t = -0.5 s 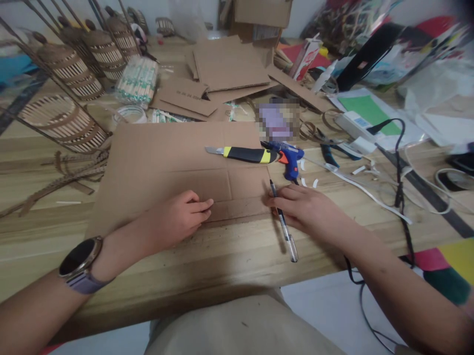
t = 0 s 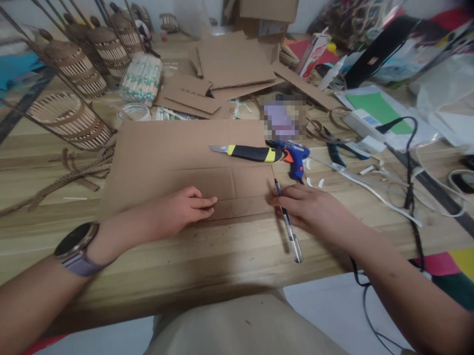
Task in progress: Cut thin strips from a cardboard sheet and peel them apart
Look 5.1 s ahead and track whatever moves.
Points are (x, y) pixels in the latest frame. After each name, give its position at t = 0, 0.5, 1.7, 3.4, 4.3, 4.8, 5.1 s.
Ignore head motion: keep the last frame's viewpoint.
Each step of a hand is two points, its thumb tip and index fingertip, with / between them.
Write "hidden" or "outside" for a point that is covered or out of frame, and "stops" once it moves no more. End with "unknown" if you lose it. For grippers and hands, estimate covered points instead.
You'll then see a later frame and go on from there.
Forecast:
black and clear pen: (287, 221) (287, 221) (286, 221) (264, 243) (371, 232) (273, 246) (255, 242)
left hand: (192, 209)/(215, 214) (189, 213)/(213, 215) (188, 213)/(212, 215) (189, 206)/(250, 203) (191, 207)/(250, 207) stops
right hand: (283, 208)/(270, 206) (282, 207)/(270, 204) (281, 210)/(269, 205) (231, 228)/(224, 228) (318, 212)/(315, 215) (239, 232)/(234, 232) (227, 230)/(221, 230)

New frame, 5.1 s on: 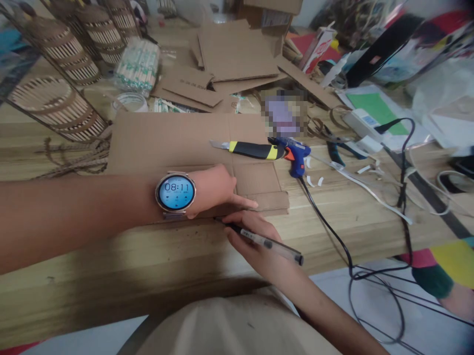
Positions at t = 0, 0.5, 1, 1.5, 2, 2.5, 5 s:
black and clear pen: (258, 240) (370, 227) (275, 240) (293, 228) (295, 241) (286, 232) (221, 248)
left hand: (189, 204)/(252, 204) (186, 204)/(254, 205) (189, 203)/(255, 204) (188, 207)/(252, 203) (190, 202)/(251, 203) (173, 202)/(212, 206) (160, 204)/(196, 209)
right hand: (229, 227)/(223, 227) (319, 210)/(318, 212) (240, 227)/(235, 227) (257, 219)/(254, 218) (277, 217)/(263, 207) (264, 213)/(254, 205) (189, 233)/(184, 235)

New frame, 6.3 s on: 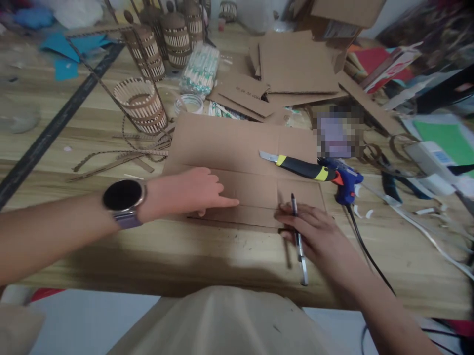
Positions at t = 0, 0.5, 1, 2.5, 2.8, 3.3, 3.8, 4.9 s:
black and clear pen: (299, 240) (301, 225) (281, 232) (259, 234) (259, 235) (260, 236) (267, 247) (206, 255)
long cardboard strip: (253, 215) (250, 202) (241, 215) (233, 218) (233, 218) (232, 218) (238, 215) (239, 220)
left hand: (205, 204)/(237, 202) (151, 210)/(153, 199) (170, 227)/(171, 212) (172, 228)/(183, 221) (172, 227)/(181, 223) (164, 214)/(206, 219) (172, 215)/(213, 219) (173, 214)/(216, 219)
right hand: (288, 229)/(278, 223) (286, 217)/(280, 212) (266, 223)/(260, 222) (250, 227)/(240, 226) (250, 226)/(241, 226) (250, 227)/(242, 225) (223, 237)/(211, 235) (182, 242)/(176, 243)

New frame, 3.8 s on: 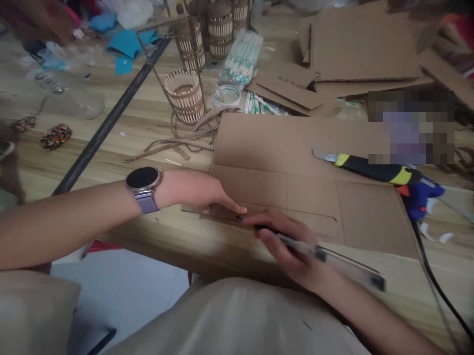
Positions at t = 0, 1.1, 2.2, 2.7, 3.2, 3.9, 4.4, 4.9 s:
black and clear pen: (307, 249) (232, 244) (288, 252) (235, 241) (258, 248) (303, 222) (279, 154) (277, 145)
long cardboard strip: (267, 212) (266, 217) (266, 214) (266, 218) (267, 216) (269, 209) (268, 172) (263, 166)
left hand: (203, 202)/(242, 211) (205, 201)/(245, 212) (203, 203)/(245, 212) (205, 201)/(244, 213) (204, 201)/(245, 212) (209, 194)/(241, 195) (233, 225)/(245, 221) (256, 226)/(265, 212)
right hand: (258, 230)/(244, 226) (213, 227)/(208, 228) (253, 231)/(246, 234) (213, 227)/(205, 226) (232, 230)/(224, 231) (290, 214)/(283, 210) (292, 159)/(298, 141) (357, 173)/(350, 157)

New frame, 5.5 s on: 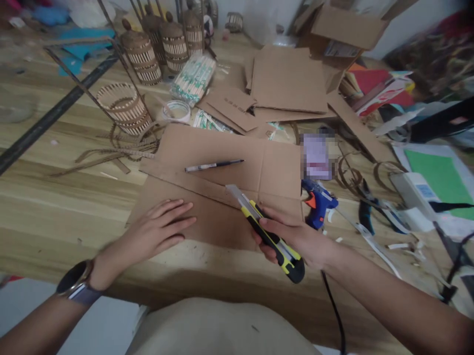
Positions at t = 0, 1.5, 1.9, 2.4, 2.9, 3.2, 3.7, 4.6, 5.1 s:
yellow and black utility knife: (267, 234) (243, 237) (241, 233) (243, 231) (240, 236) (241, 235) (239, 235) stops
left hand: (182, 234)/(194, 219) (217, 209)/(223, 187) (218, 211)/(224, 188) (194, 253)/(208, 263) (190, 192)/(199, 186) (211, 196)/(214, 173) (210, 196)/(214, 176) unknown
right hand: (254, 218)/(256, 226) (226, 235)/(231, 233) (225, 234)/(226, 229) (223, 231)/(230, 228) (224, 234)/(230, 233) (226, 233)/(228, 232) (239, 232)/(227, 233) (228, 232)/(229, 233) (237, 232)/(228, 235)

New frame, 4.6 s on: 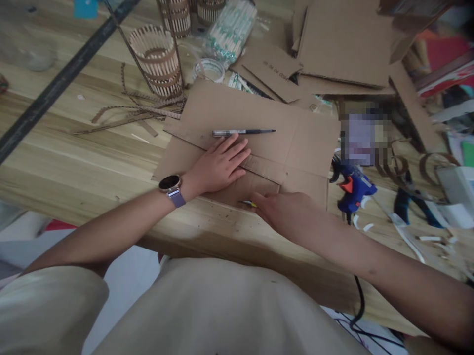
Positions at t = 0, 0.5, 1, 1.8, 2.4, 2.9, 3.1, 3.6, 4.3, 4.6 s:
yellow and black utility knife: (273, 210) (271, 210) (269, 210) (276, 213) (285, 216) (281, 216) (278, 216) (281, 216) (290, 220) (291, 220)
right hand: (261, 207)/(259, 209) (272, 207)/(259, 210) (276, 210)/(258, 208) (281, 214)/(264, 212) (291, 214)/(272, 214) (282, 213)/(270, 213) (281, 214)/(265, 211) (285, 214)/(269, 213) (295, 218)/(276, 215) (303, 219)/(280, 217)

